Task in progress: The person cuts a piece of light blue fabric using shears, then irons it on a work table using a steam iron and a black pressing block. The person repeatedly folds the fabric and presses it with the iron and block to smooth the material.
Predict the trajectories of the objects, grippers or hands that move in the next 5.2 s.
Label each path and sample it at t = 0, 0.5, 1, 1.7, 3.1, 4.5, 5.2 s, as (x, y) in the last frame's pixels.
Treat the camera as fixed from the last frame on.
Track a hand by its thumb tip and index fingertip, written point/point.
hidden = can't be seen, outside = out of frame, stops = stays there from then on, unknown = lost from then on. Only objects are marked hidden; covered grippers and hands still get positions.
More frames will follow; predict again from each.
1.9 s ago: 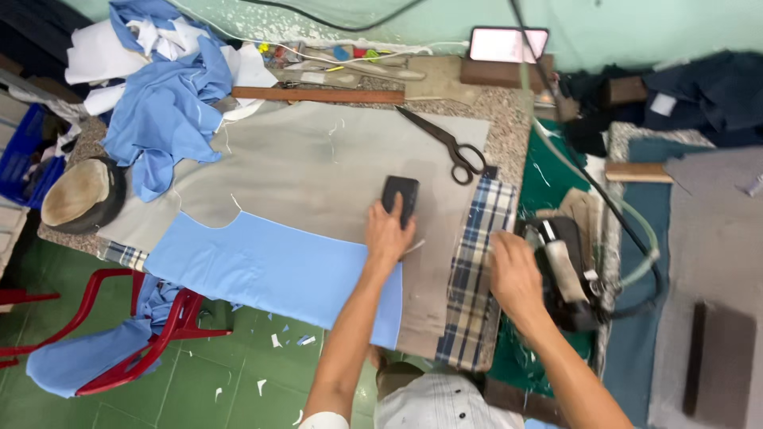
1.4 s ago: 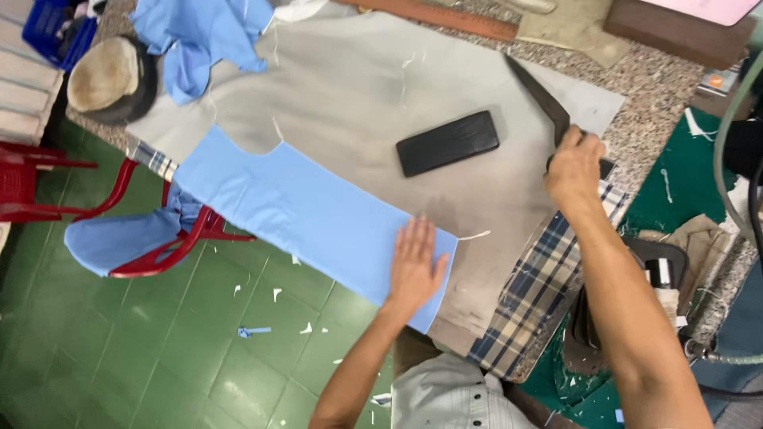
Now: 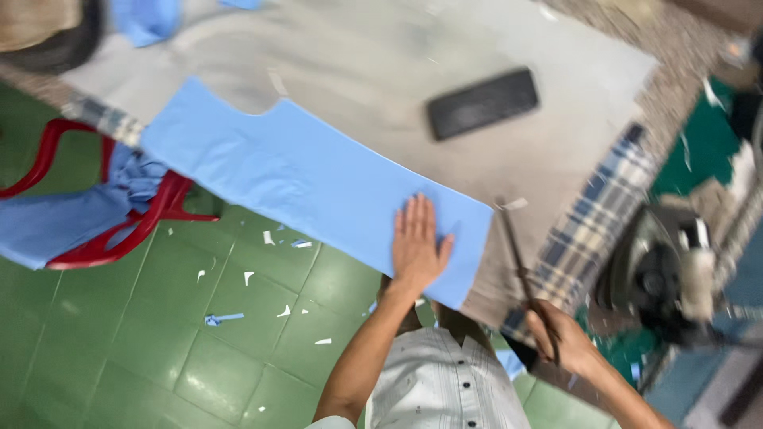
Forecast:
black tailor's shears: (525, 276) (374, 128) (347, 99) (266, 63) (607, 316) (541, 63) (541, 63)
left hand: (451, 235)/(427, 201) (291, 144)/(259, 122) (294, 143)/(264, 123) (226, 97)/(202, 81) (518, 224)/(517, 221) (221, 190)/(216, 182) (190, 160)/(191, 157)
right hand: (529, 316)/(525, 321) (406, 155)/(426, 165) (382, 126)/(400, 132) (301, 82)/(319, 85) (570, 334)/(593, 327) (520, 125)/(523, 99) (202, 175)/(161, 142)

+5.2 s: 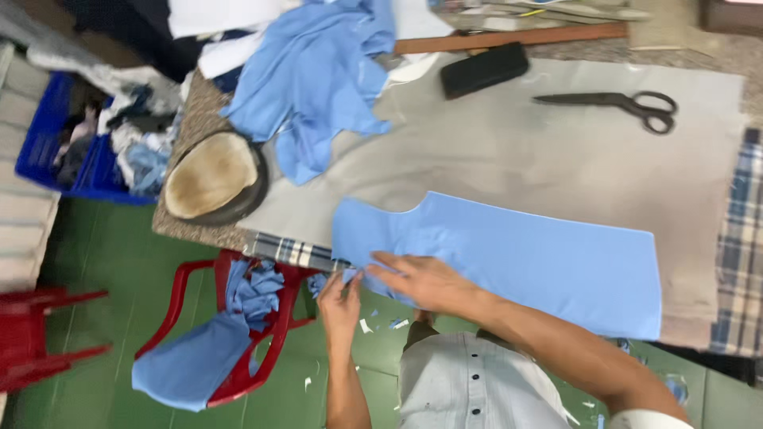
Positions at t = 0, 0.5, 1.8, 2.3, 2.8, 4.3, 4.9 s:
light blue fabric panel: (501, 265) (568, 247) (501, 222) (503, 240) (502, 236) (499, 261) (499, 261)
left hand: (359, 275)/(360, 272) (527, 262)/(517, 245) (458, 205)/(445, 203) (426, 265)/(417, 257) (467, 202)/(444, 174) (508, 243)/(505, 213) (508, 240)/(505, 211)
right hand: (394, 285)/(370, 266) (553, 159)/(534, 153) (548, 226)/(560, 236) (572, 299)/(576, 296) (545, 272)/(558, 247) (589, 246)/(592, 222) (682, 246)/(707, 222)

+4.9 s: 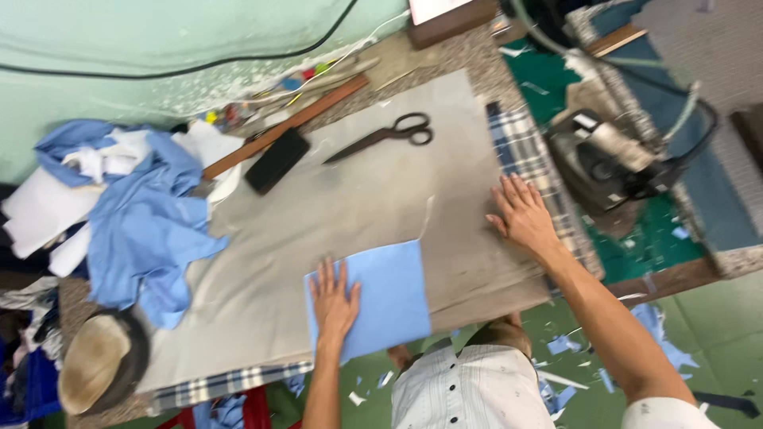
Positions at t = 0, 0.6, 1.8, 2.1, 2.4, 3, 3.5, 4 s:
black pressing block: (278, 161) (278, 161) (278, 161) (278, 161) (280, 158) (249, 318) (368, 299) (354, 269)
steam iron: (608, 163) (599, 161) (367, 254) (341, 245) (341, 244) (341, 242) (337, 237) (464, 205)
left hand: (360, 285)/(345, 262) (555, 280)/(545, 240) (330, 290)/(309, 274) (299, 271)/(278, 259) (290, 178)/(268, 158) (257, 322)/(244, 323) (381, 305)/(371, 282) (368, 279)/(360, 255)
right hand: (488, 217)/(493, 190) (644, 174)/(640, 167) (346, 274)/(349, 250) (324, 269)/(331, 245) (320, 269)/(331, 245) (315, 265)/(321, 246) (308, 261)/(317, 243) (446, 198)/(475, 182)

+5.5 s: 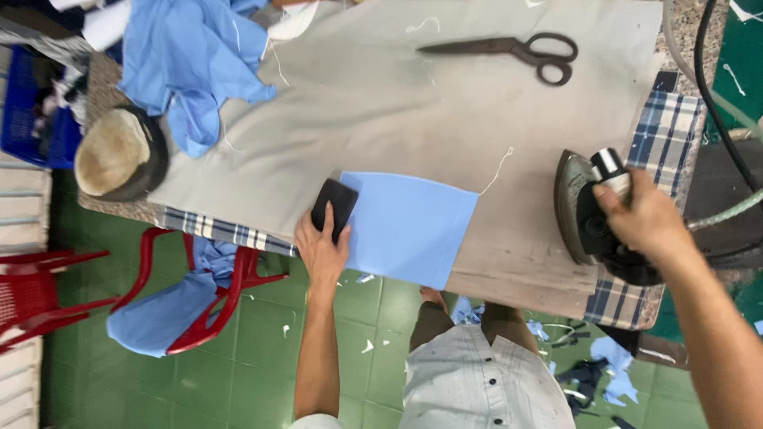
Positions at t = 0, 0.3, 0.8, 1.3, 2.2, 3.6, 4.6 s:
black pressing block: (329, 217) (325, 221) (325, 221) (325, 221) (447, 203) (440, 261) (450, 244)
steam iron: (603, 214) (537, 234) (498, 216) (501, 214) (564, 209) (451, 200) (495, 172)
left hand: (346, 226)/(329, 204) (429, 235)/(424, 208) (453, 219)/(428, 180) (413, 216)/(393, 185) (465, 223)/(476, 195) (457, 282)/(468, 261) (464, 263)/(477, 239)
right hand: (601, 190)/(622, 175) (529, 216)/(552, 207) (480, 214)/(506, 203) (478, 210)/(505, 198) (547, 180)/(574, 195) (417, 200)/(437, 186) (447, 175)/(473, 164)

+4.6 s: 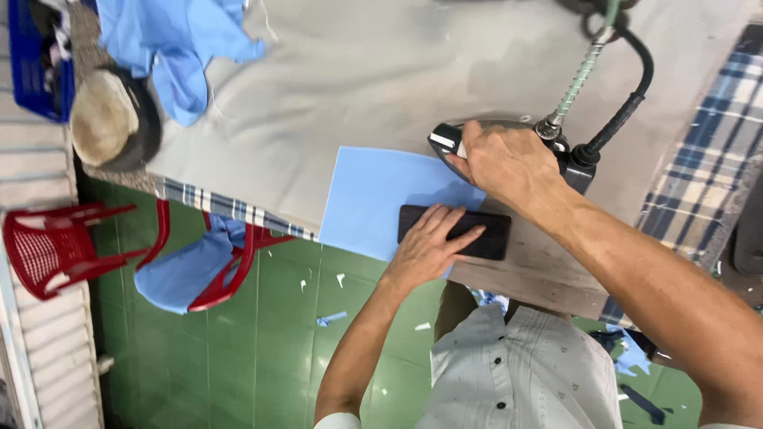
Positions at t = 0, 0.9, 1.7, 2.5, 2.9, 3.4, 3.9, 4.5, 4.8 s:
black pressing block: (454, 232) (458, 150) (428, 91) (428, 91) (428, 91) (427, 87) (413, 206) (537, 178) (647, 125)
steam iron: (507, 157) (618, 182) (613, 189) (545, 231) (545, 214) (538, 206) (542, 209) outside outside
left hand: (469, 254)/(484, 230) (480, 176)/(492, 144) (474, 212)/(474, 182) (471, 211)/(473, 180) (463, 205)/(464, 173) (445, 116)/(451, 64) (435, 229)/(431, 196) (545, 212)/(557, 167) (677, 162)/(656, 106)
right hand: (450, 160)/(481, 146) (610, 161)/(648, 126) (608, 164)/(640, 165) (511, 225)/(537, 204) (507, 216)/(534, 191) (504, 208)/(531, 188) (505, 208)/(530, 191) outside outside

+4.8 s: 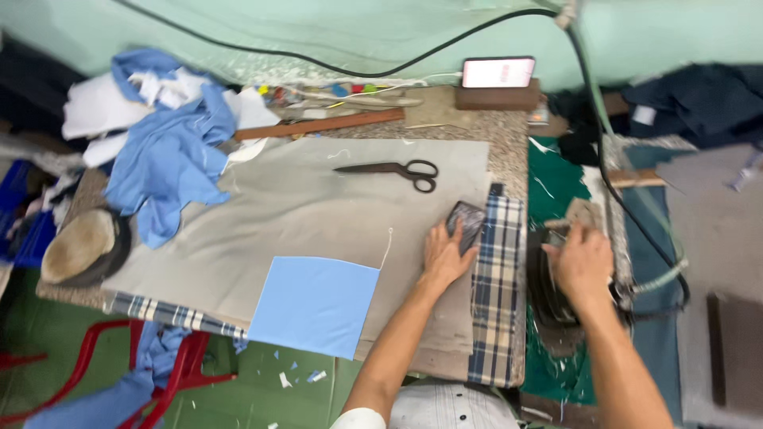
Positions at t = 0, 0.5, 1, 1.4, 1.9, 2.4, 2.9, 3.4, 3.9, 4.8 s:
black tailor's shears: (393, 168) (402, 169) (426, 237) (429, 319) (398, 315) (421, 258) (387, 176) stops
light blue fabric panel: (314, 305) (314, 305) (314, 305) (314, 305) (314, 305) (314, 305) (314, 305) (321, 302) (273, 309) (302, 276)
left hand: (476, 250)/(460, 220) (418, 301)/(404, 279) (417, 305)/(405, 284) (338, 291)/(318, 272) (342, 283)/(319, 263) (340, 283)/(319, 263) (345, 270)/(339, 247) (363, 280)/(358, 251) (177, 183)/(175, 191) (270, 274)/(259, 249)
right hand: (546, 249)/(578, 224) (429, 182)/(424, 170) (432, 275)/(450, 257) (450, 355)/(456, 347) (414, 345)/(419, 356) (415, 294)/(439, 279) (387, 213)/(386, 197) (475, 374)/(493, 369) (352, 368)/(363, 349) (413, 306)/(430, 289)

